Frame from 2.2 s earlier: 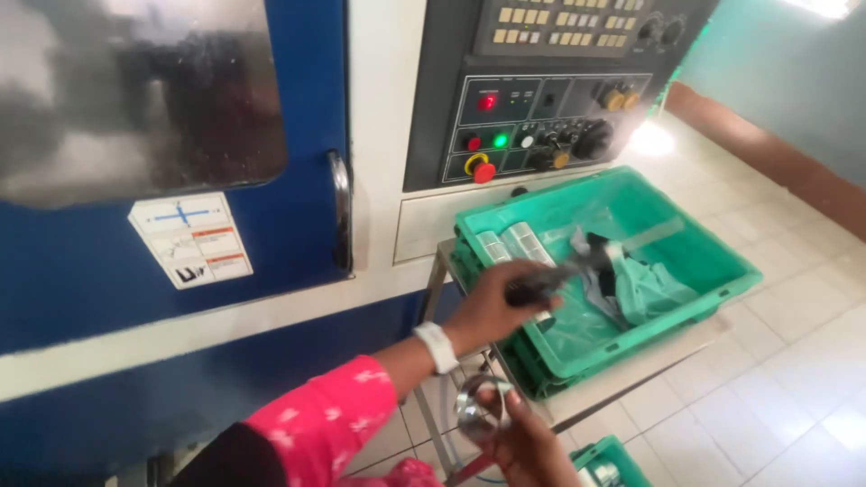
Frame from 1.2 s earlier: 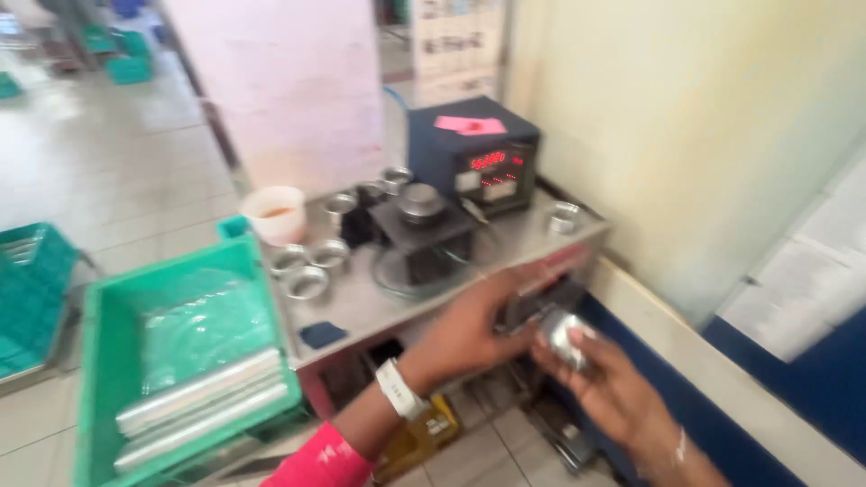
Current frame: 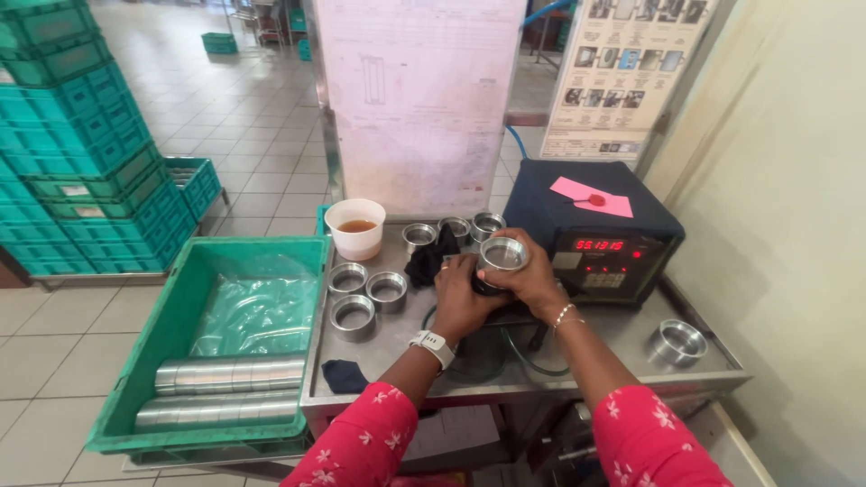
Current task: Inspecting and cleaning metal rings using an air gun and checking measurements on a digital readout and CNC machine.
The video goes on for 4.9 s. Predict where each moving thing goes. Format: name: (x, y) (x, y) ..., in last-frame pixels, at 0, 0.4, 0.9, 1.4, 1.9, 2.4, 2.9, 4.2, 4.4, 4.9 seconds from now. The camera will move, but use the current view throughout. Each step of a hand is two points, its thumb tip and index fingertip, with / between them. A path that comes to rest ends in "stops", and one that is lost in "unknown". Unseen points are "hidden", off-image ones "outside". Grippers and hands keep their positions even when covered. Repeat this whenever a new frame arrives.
shiny metal ring: (502, 258) (503, 259) (503, 255) (503, 259) (506, 261) (500, 265) (494, 260) (503, 274) (500, 275) (362, 247)
left hand: (510, 296)/(482, 259) (506, 295)/(480, 258) (510, 298)/(482, 256) (506, 298)/(485, 257) (513, 298)/(485, 255) (501, 294)/(476, 252) (510, 298)/(474, 251) (513, 306)/(481, 261) (519, 300)/(486, 246) (370, 246)/(369, 225)
right hand: (481, 275)/(493, 239) (479, 270)/(493, 239) (477, 259)/(498, 226) (477, 265)/(498, 236) (483, 273)/(496, 239) (488, 283)/(517, 254) (515, 241)/(510, 244) (512, 293)/(526, 273) (545, 352)/(539, 341) (397, 386)/(392, 374)

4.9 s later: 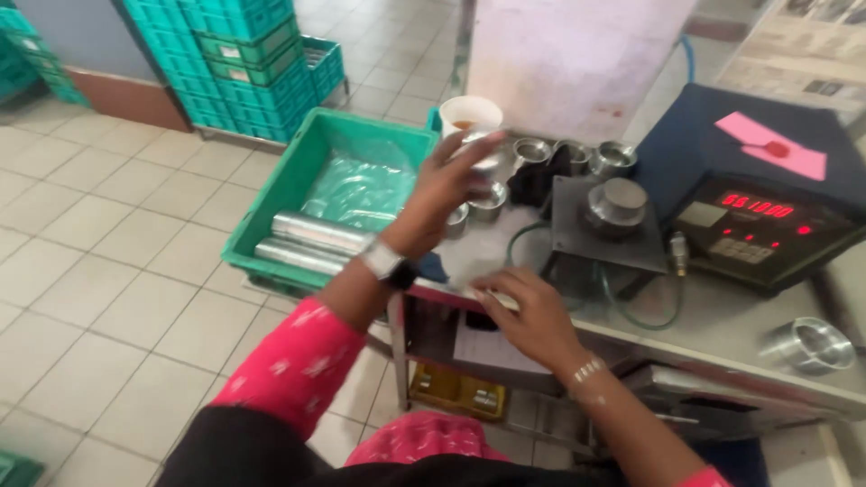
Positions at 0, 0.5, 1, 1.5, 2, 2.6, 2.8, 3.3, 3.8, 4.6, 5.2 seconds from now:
shiny metal ring: (476, 152) (225, 238) (243, 231) (370, 246) (414, 259) (405, 257) (402, 257) (394, 255) stops
small dark blue cloth: (432, 268) (417, 272) (424, 232) (468, 269) (498, 288) (470, 279) (464, 276) (467, 271) (472, 278) (458, 288) (462, 261)
left hand: (487, 150)/(486, 132) (214, 230)/(231, 228) (248, 227)/(273, 232) (407, 277)/(410, 255) (444, 306)/(451, 260) (460, 280)/(466, 255) (464, 273)/(471, 250) (446, 276)/(452, 258) (448, 286)/(468, 274) (468, 281)/(471, 283) (475, 290)/(466, 258)
right hand: (481, 295)/(479, 284) (430, 290)/(427, 280) (449, 230)/(455, 222) (485, 281)/(489, 267) (514, 305)/(526, 284) (476, 298)/(493, 280) (469, 292)/(486, 273) (501, 270)/(501, 269) (499, 267)/(505, 259) (482, 269)/(497, 266) (485, 262)/(499, 248)

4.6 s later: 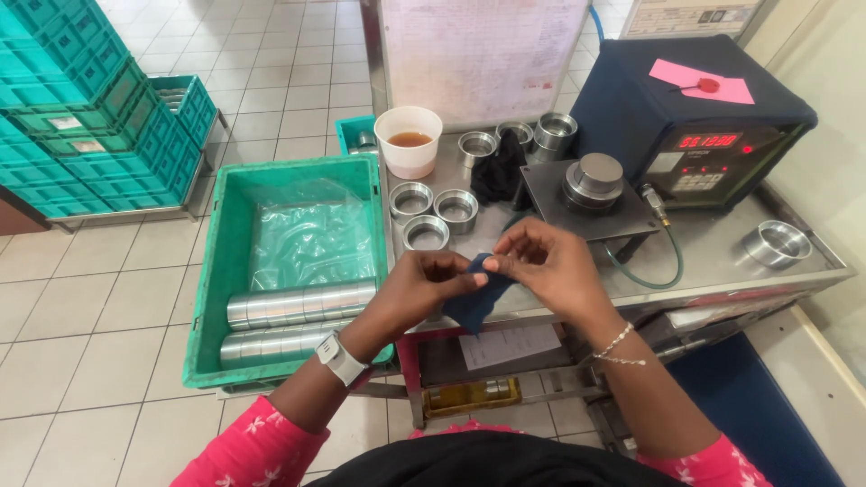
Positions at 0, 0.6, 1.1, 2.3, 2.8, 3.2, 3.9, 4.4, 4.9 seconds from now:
small dark blue cloth: (476, 294) (474, 265) (481, 259) (474, 252) (497, 258) (501, 267) (483, 255) (470, 263) (487, 261)
left hand: (481, 281)/(480, 281) (493, 290)/(470, 257) (471, 254)/(476, 255) (424, 243)/(428, 246) (421, 272)/(434, 253) (435, 288)/(445, 282) (427, 254)/(419, 263) (425, 249)/(410, 242) (431, 251)/(437, 229)
right hand: (489, 264)/(501, 255) (491, 256)/(497, 236) (474, 282)/(489, 229) (518, 239)/(520, 237) (536, 234)/(539, 226) (532, 232)/(535, 227) (538, 223)/(540, 216) (527, 229)/(528, 229) (541, 235)/(545, 232)

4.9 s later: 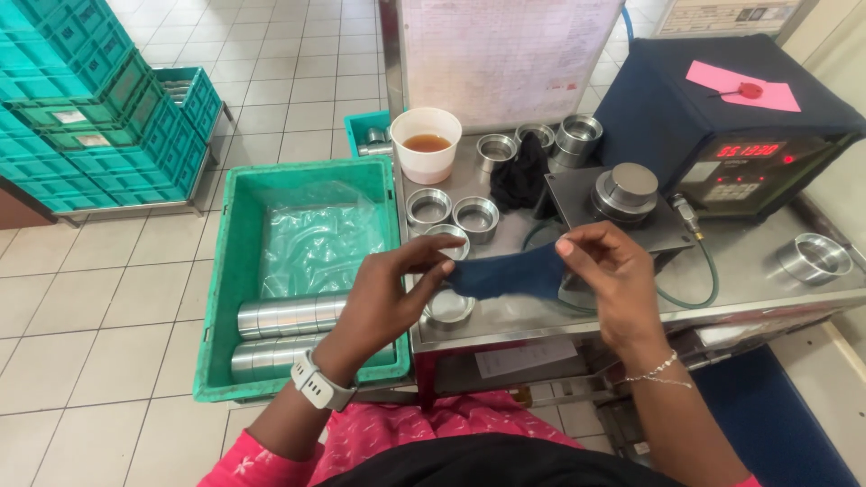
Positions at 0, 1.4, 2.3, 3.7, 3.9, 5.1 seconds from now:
small dark blue cloth: (507, 275) (485, 319) (497, 314) (473, 306) (472, 313) (445, 146)
left hand: (449, 265)/(455, 241) (465, 321)/(489, 278) (463, 314)/(464, 272) (458, 320)/(435, 254) (457, 320)/(445, 262) (330, 319)/(328, 303)
right hand: (563, 247)/(567, 243) (501, 303)/(498, 268) (505, 282)/(503, 282) (485, 326)/(480, 297) (488, 320)/(482, 304) (450, 157)/(442, 148)

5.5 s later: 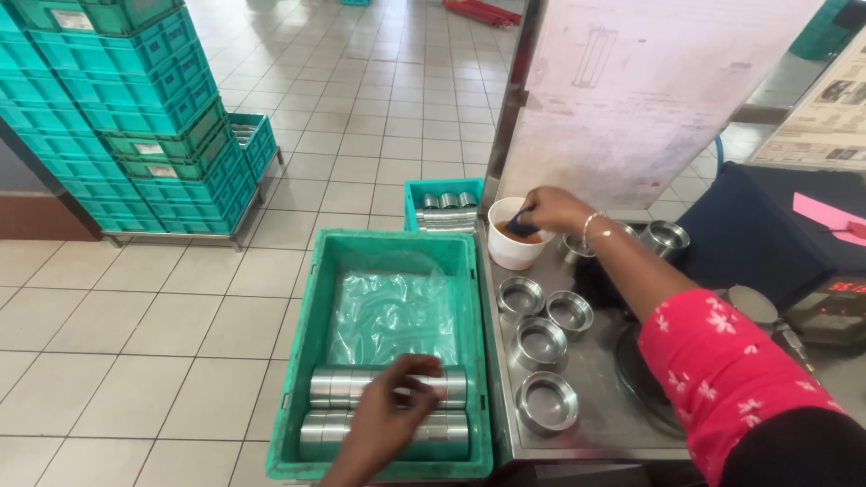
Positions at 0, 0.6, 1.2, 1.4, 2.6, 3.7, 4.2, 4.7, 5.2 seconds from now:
shiny metal ring: (547, 403) (551, 403) (515, 326) (539, 353) (441, 337) (461, 350) stops
shiny metal ring: (540, 344) (540, 344) (540, 344) (540, 344) (540, 344) (561, 378) (504, 366) (428, 339) (441, 350)
small dark blue cloth: (520, 225) (505, 222) (536, 308) (547, 319) (585, 355) (581, 369) (534, 375) (577, 376) (600, 371)
left hand: (443, 392)/(439, 366) (575, 430)/(542, 374) (532, 356)/(518, 289) (548, 389)/(540, 316) (443, 321)/(429, 317) (574, 410)/(545, 344) (517, 356)/(499, 340) (437, 321)/(412, 318) (536, 308)/(504, 262)
right hand: (520, 221)/(524, 215) (504, 234)/(507, 217) (537, 302)/(529, 278) (542, 319)/(531, 289) (595, 355)/(582, 321) (584, 364)/(572, 323) (533, 372)/(529, 318) (591, 379)/(595, 361) (616, 373)/(615, 359)

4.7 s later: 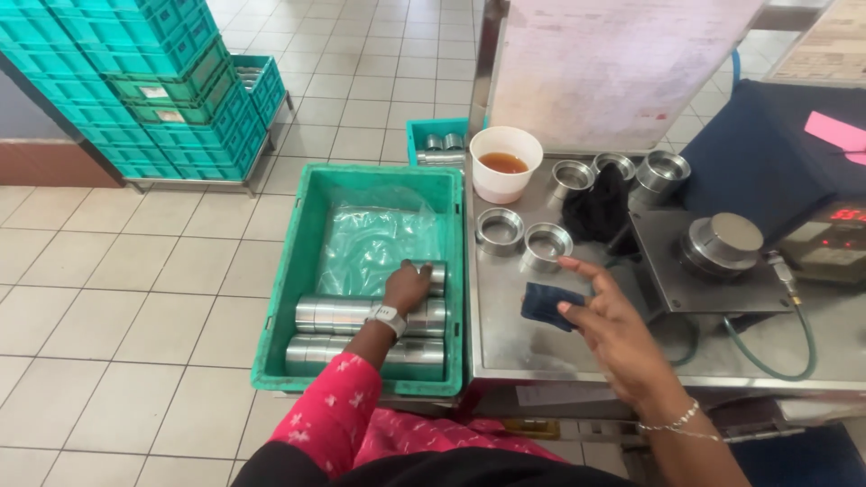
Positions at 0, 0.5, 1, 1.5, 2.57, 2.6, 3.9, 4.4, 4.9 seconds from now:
shiny metal ring: (499, 230) (505, 220) (514, 299) (422, 273) (401, 281) (401, 281) (401, 281) hidden hidden
shiny metal ring: (547, 246) (547, 246) (547, 246) (547, 246) (560, 246) (563, 260) (381, 279) hidden hidden
small dark blue cloth: (551, 304) (574, 300) (549, 293) (497, 282) (611, 289) (606, 290) (511, 353) (537, 354) hidden
left hand: (430, 261)/(407, 258) (520, 243)/(490, 196) (529, 327)/(499, 245) (429, 251)/(429, 256) (563, 273)/(543, 221) (564, 286)/(548, 229) (391, 271)/(366, 255) unknown
right hand: (564, 307)/(572, 292) (589, 301)/(593, 290) (548, 282)/(538, 248) (508, 289)/(509, 241) (616, 301)/(634, 266) (613, 300)/(627, 265) (528, 379)/(516, 338) outside unknown

